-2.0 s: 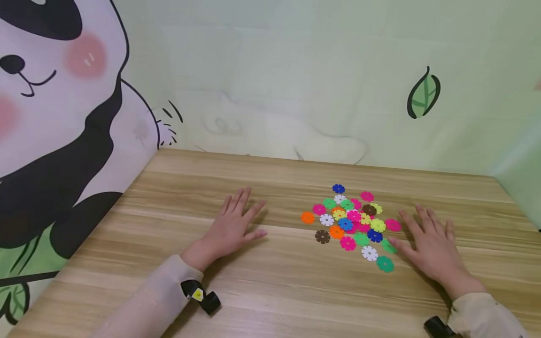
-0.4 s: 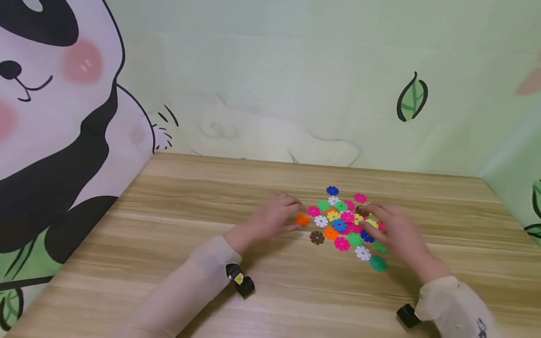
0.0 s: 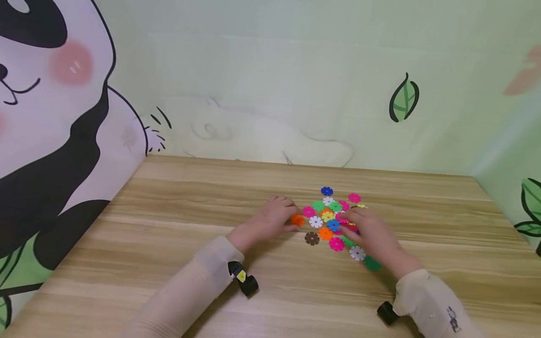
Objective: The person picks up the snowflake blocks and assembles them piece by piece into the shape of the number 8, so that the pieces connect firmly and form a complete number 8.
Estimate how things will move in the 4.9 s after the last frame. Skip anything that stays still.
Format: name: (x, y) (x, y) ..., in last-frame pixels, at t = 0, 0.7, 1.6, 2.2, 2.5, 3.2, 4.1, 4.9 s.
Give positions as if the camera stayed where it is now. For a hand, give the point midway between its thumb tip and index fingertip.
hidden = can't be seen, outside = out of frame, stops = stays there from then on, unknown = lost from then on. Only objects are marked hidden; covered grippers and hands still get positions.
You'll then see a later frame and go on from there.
orange snowflake block: (298, 221) (297, 222) (296, 223) (295, 222) (300, 222) (305, 224) (309, 226) (311, 230)
light blue snowflake block: (334, 225) (332, 226) (333, 226) (332, 222) (335, 221) (328, 225) (323, 228) (321, 229)
left hand: (295, 217) (293, 218) (292, 218) (294, 217) (298, 219) (304, 222) (308, 222) (310, 230)
right hand: (330, 220) (324, 224) (324, 223) (327, 220) (329, 217) (322, 220) (317, 225) (316, 226)

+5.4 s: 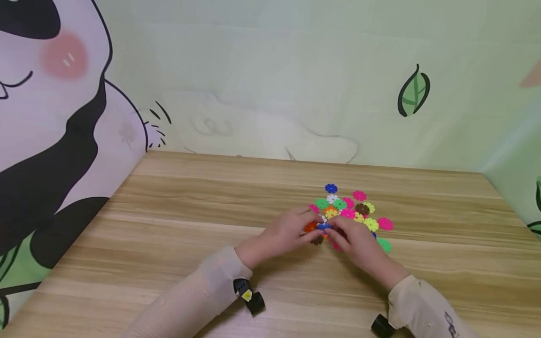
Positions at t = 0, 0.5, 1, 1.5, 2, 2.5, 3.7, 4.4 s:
pink snowflake block: (347, 214) (347, 214) (347, 214) (346, 215) (345, 215) (334, 225) (328, 229) (328, 228)
right hand: (318, 228) (332, 216) (341, 211) (337, 214) (338, 211) (327, 217) (322, 220) (320, 219)

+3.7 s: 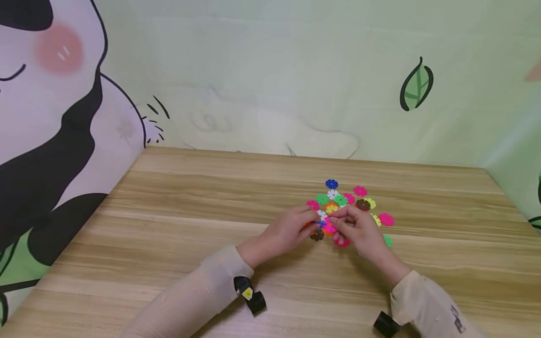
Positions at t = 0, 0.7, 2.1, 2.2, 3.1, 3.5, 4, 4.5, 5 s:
light blue snowflake block: (321, 224) (321, 224) (305, 226) stops
pink snowflake block: (329, 225) (329, 225) (314, 223) stops
yellow snowflake block: (358, 214) (358, 214) (358, 214) (358, 214) (358, 208) (364, 206) (346, 211) (329, 227) (328, 227)
right hand: (322, 217) (321, 215) (344, 207) (345, 209) (349, 208) (356, 201) (338, 211) (323, 222) (323, 226)

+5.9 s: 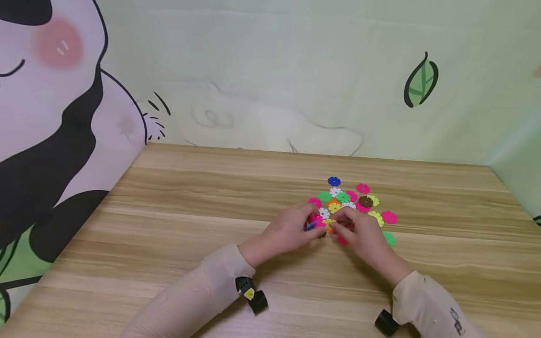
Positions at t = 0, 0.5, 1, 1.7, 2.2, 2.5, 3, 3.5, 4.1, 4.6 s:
light blue snowflake block: (310, 227) (306, 236) (303, 244) (302, 244) (301, 244) (301, 243) (303, 243) (304, 244) hidden hidden
pink snowflake block: (358, 219) (358, 219) (358, 219) (358, 219) (358, 214) (361, 208) (348, 219) (336, 226) (333, 228) (331, 227)
right hand: (324, 220) (320, 224) (335, 210) (345, 215) (348, 212) (352, 206) (340, 208) (329, 217) (325, 218) (322, 216)

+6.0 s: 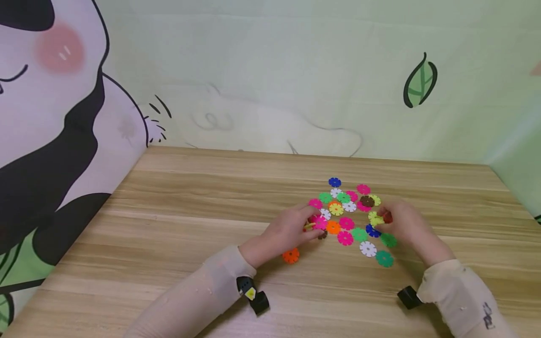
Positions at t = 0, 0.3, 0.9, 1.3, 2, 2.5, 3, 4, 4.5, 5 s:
orange snowflake block: (291, 255) (290, 255) (290, 255) (291, 254) (291, 254) (291, 257) (298, 262) (309, 278) (313, 273) (316, 273)
light blue snowflake block: hidden hidden hidden hidden hidden hidden (298, 252) (305, 264) stops
yellow snowflake block: (309, 225) (309, 225) (309, 224) (309, 223) (309, 224) (311, 226) (310, 227) (305, 237) (303, 243) (304, 242)
pink snowflake block: (320, 223) (320, 223) (319, 223) (319, 222) (319, 222) (320, 224) (318, 221) (311, 226) (307, 223) (306, 223)
yellow snowflake block: (376, 218) (376, 218) (364, 215) (344, 221) (331, 226) (328, 224) (328, 222) (326, 224) (319, 220) (317, 220)
right hand: (364, 217) (366, 220) (355, 213) (337, 219) (326, 225) (322, 226) (323, 220) (325, 219) (352, 209) (359, 225)

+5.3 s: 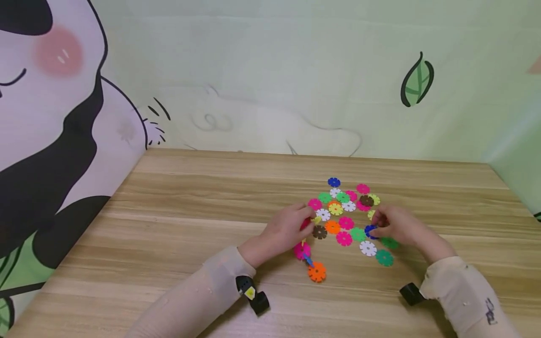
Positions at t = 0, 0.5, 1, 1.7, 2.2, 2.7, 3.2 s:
orange snowflake block: (317, 272) (316, 275) (315, 277) (311, 281) (309, 281) (305, 280) (299, 280)
light blue snowflake block: (308, 260) (308, 263) (307, 265) (305, 267) (304, 266) (299, 267) (293, 266)
pink snowflake block: (302, 251) (303, 253) (302, 254) (302, 257) (301, 257) (297, 258) (290, 259)
yellow snowflake block: (316, 221) (318, 222) (320, 225) (325, 229) (323, 229) (317, 230) (311, 230)
dark blue snowflake block: (371, 232) (369, 221) (350, 225) (337, 229) (334, 229) (328, 229) (319, 229)
left hand: (308, 218) (311, 220) (312, 222) (316, 226) stops
right hand: (359, 225) (357, 212) (338, 215) (325, 218) (323, 219) (318, 215) (326, 215)

